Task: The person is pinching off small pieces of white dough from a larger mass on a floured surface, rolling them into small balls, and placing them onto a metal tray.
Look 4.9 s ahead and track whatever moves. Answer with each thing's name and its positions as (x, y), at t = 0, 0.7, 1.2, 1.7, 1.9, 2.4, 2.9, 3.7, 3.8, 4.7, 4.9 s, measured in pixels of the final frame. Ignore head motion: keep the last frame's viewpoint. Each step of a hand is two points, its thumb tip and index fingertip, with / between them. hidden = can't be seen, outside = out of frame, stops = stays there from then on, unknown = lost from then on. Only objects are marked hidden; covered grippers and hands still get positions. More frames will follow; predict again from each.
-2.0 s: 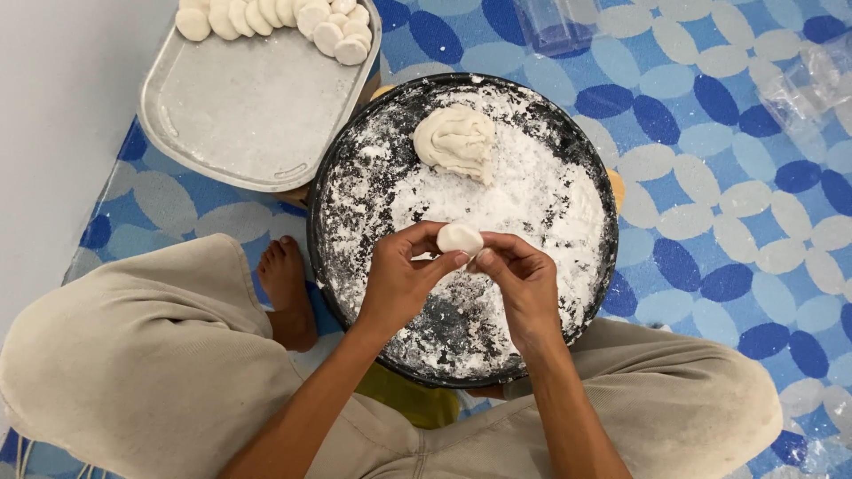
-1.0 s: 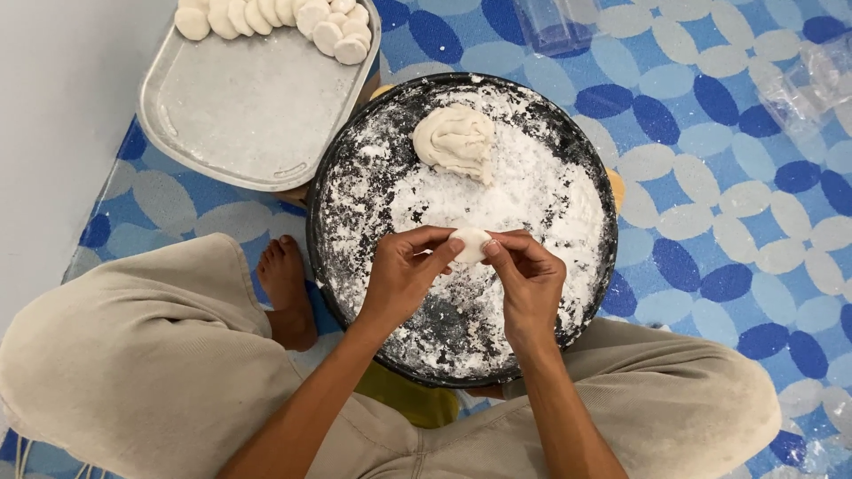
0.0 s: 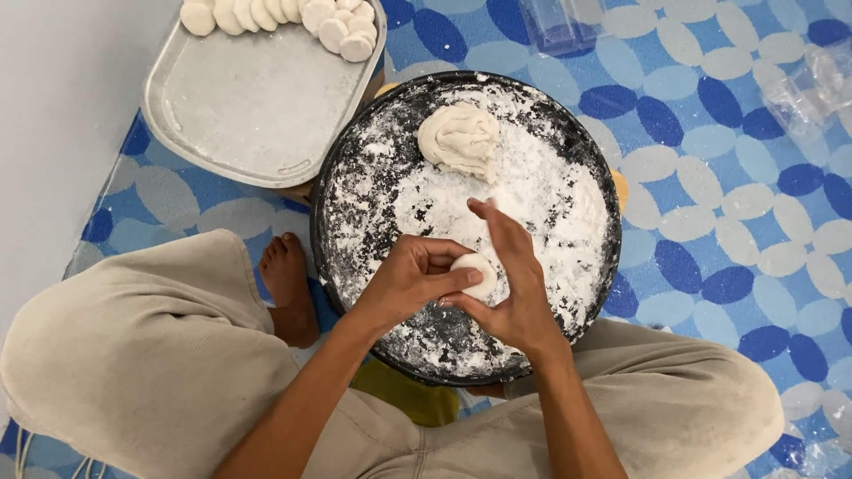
small white dough disc: (473, 275) (477, 289) (478, 288) (476, 280) (474, 283) (474, 284) (484, 281) (486, 276) (493, 271) (479, 262) (484, 266)
left hand: (471, 280)/(481, 269) (477, 293)/(486, 286) (475, 278)/(490, 284) (477, 282)/(488, 280) (473, 284)/(483, 280) (470, 277)/(484, 282) (486, 280)/(500, 269) (470, 287)/(477, 276) (476, 283)/(483, 280) (477, 262)/(485, 262) (491, 281)/(495, 266)
right hand: (435, 297)/(482, 204) (433, 295)/(458, 214) (436, 280)/(455, 219) (440, 276)/(462, 210) (437, 283)/(451, 224) (432, 283)/(459, 213) (448, 269)/(470, 206) (456, 273)/(474, 203) (463, 263)/(485, 201) (456, 258)/(478, 205) (442, 258)/(489, 197)

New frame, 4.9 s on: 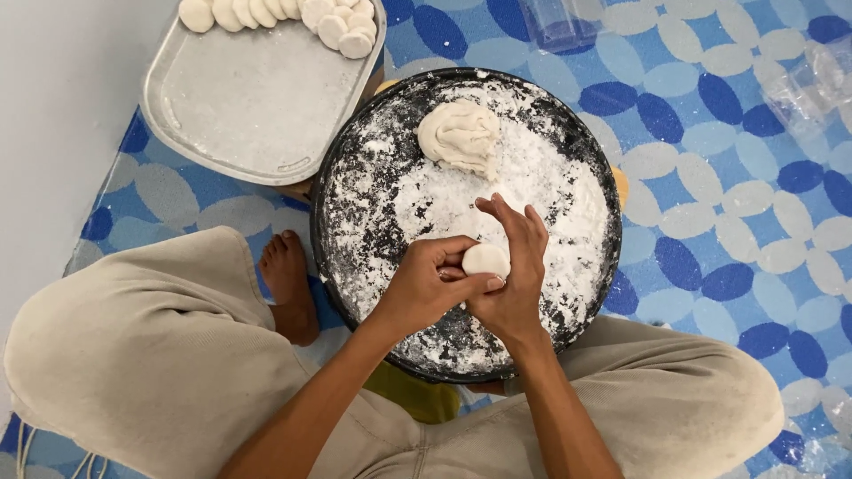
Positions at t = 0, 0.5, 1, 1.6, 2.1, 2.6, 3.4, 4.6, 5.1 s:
small white dough disc: (486, 265) (490, 270) (481, 273) (476, 284) (483, 267) (490, 271) (491, 243) hidden (501, 236)
left hand: (493, 280)/(497, 265) (482, 270)/(493, 272) (484, 280)/(492, 269) (475, 272)/(489, 271) (472, 262)/(478, 258) (490, 292)/(493, 266) (483, 249)/(484, 214) (523, 296)/(506, 239) (481, 275)/(471, 221)
right hand: (443, 257)/(492, 196) (448, 254)/(502, 194) (443, 272)/(512, 194) (427, 293)/(454, 221) (442, 278)/(463, 236) (445, 266)/(464, 225) (492, 250)/(493, 230) (557, 251)/(554, 240) (513, 242)/(527, 222)

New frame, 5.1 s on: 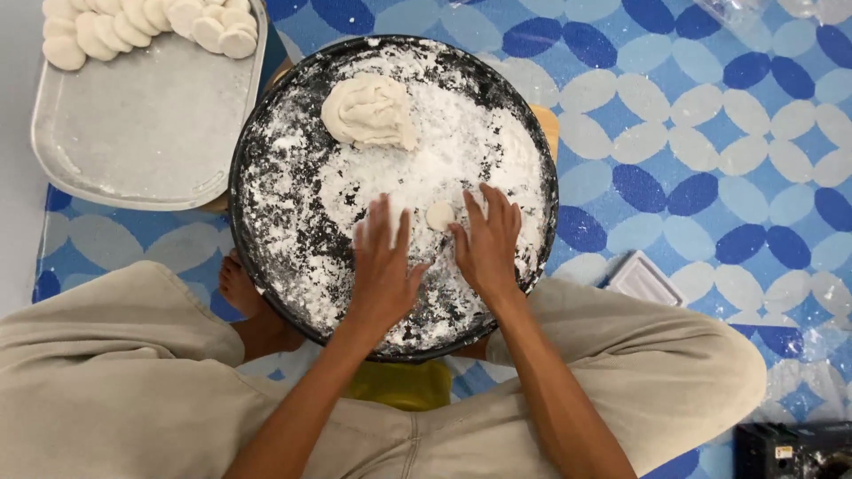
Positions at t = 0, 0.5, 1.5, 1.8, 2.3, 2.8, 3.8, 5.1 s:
small white dough disc: (441, 216) (443, 209) (455, 214) (436, 220) (440, 220) (446, 217) (463, 205) (465, 219)
left hand: (428, 261)/(403, 208) (367, 288)/(368, 259) (388, 284)/(391, 260) stops
right hand: (453, 219)/(464, 195) (441, 219)/(441, 199) (438, 261)/(459, 204) (432, 257)/(459, 199) (427, 266)/(442, 207) (431, 228)/(437, 210) (457, 210)/(461, 201) (436, 259)/(471, 201)

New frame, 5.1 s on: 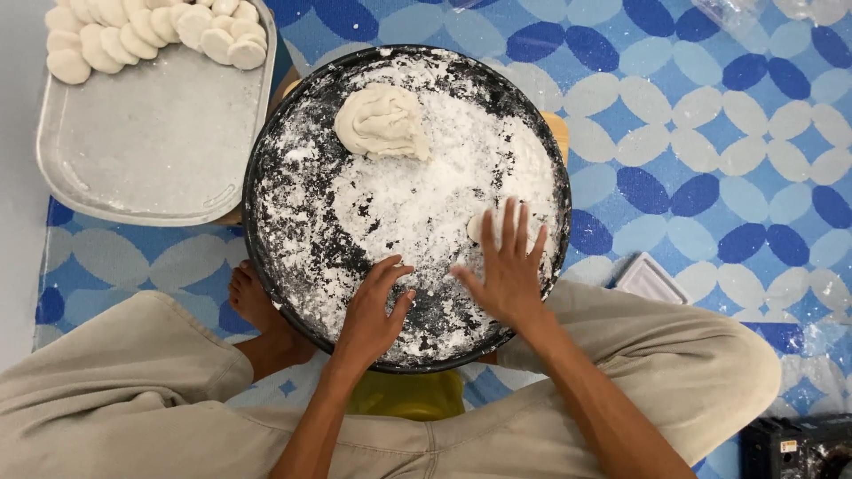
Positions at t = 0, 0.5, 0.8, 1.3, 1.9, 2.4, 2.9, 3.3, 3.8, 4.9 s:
small white dough disc: (481, 228) (484, 227) (482, 226) (487, 229) (482, 231) (471, 221) (390, 276) (368, 258) (325, 236) (186, 80)
left hand: (410, 291)/(412, 269) (411, 290)/(412, 269) (411, 293)/(413, 270) (411, 294)/(413, 271) (405, 291)/(409, 269) (394, 297)/(397, 274) (390, 268)/(406, 264) (351, 253)/(361, 241) (303, 242)/(315, 230) (352, 268)/(355, 258)
right hand: (452, 267)/(487, 209) (446, 277)/(474, 217) (444, 275)/(466, 216) (448, 283)/(476, 223) (474, 233)/(478, 221) (470, 226)/(474, 217) (408, 279)/(398, 268) (382, 248)/(380, 241) (341, 243)/(339, 238) (221, 96)/(206, 58)

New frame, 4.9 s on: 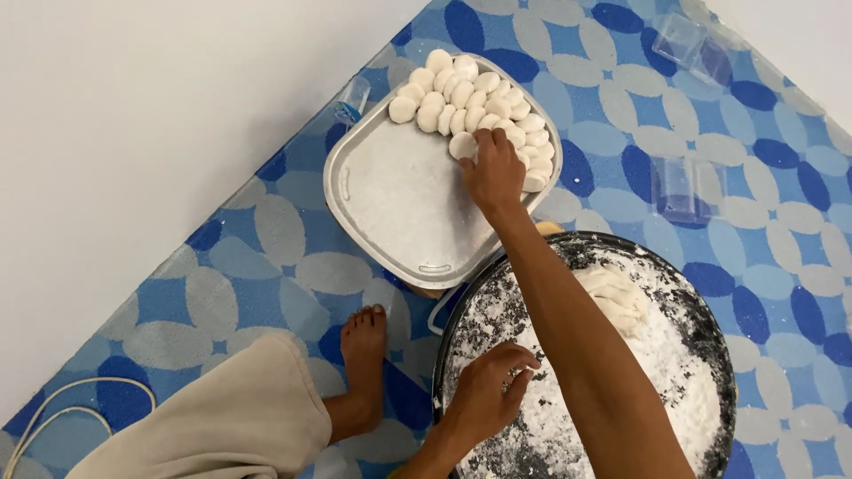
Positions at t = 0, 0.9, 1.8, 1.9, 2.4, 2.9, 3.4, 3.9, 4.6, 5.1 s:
small white dough disc: (462, 145) (410, 130) (410, 121) stops
large white dough mass: (615, 299) (615, 299) (615, 299) (615, 299) (615, 299) (605, 298) (591, 289) (590, 293) (586, 289) (588, 280)
left hand: (524, 377)/(534, 372) (484, 339)/(472, 303) (474, 338)/(467, 310) (472, 338)/(465, 310) (469, 326)/(454, 296) (557, 313)/(602, 263) (560, 301)/(599, 261) (552, 284)/(593, 264) (567, 317)/(600, 266) (559, 302)/(604, 255)
right hand: (467, 163)/(479, 134) (423, 134)/(424, 111) (425, 126)/(429, 104) (442, 139)/(445, 125) (599, 344)/(634, 297) (572, 318)/(610, 275) (573, 309)/(595, 289) (591, 319)/(598, 312) (586, 291)/(595, 315) (576, 293)/(574, 302)

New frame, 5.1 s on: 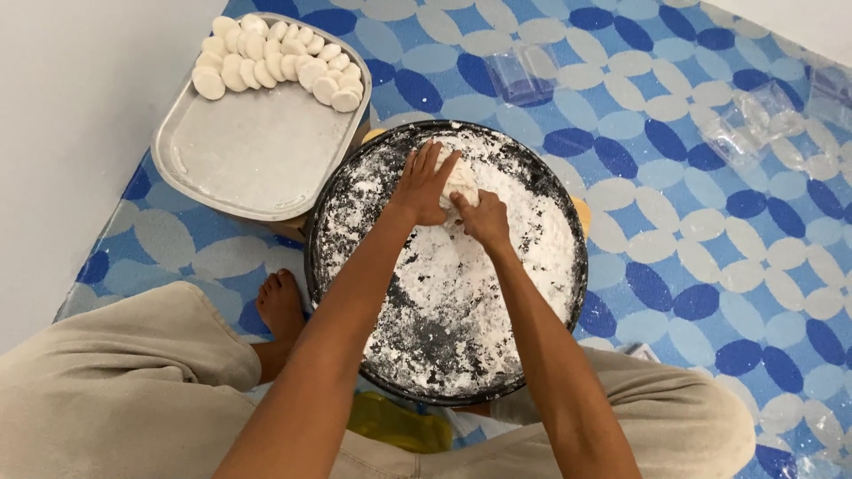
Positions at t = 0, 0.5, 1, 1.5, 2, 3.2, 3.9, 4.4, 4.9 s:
large white dough mass: (450, 178) (433, 177) (437, 180) (428, 177) stops
small white dough piece: hidden hidden (460, 214) (449, 295) (525, 274) (432, 305) (404, 270) (399, 274) (410, 280)
left hand: (439, 210)/(457, 152) (454, 221)/(469, 180) (445, 210)/(468, 186) (442, 215)/(470, 172) (447, 252)/(443, 218) (435, 309)/(434, 287) (403, 265)/(423, 269) (402, 273)/(417, 276) (413, 280)/(424, 283)
right hand: (455, 197)/(462, 208) (456, 211)/(471, 215) (450, 226)/(467, 224) (448, 301)/(434, 277) (556, 246)/(522, 281) (445, 291)/(455, 336) (523, 182)/(523, 185) (445, 208)/(470, 173) (448, 204)/(466, 190)

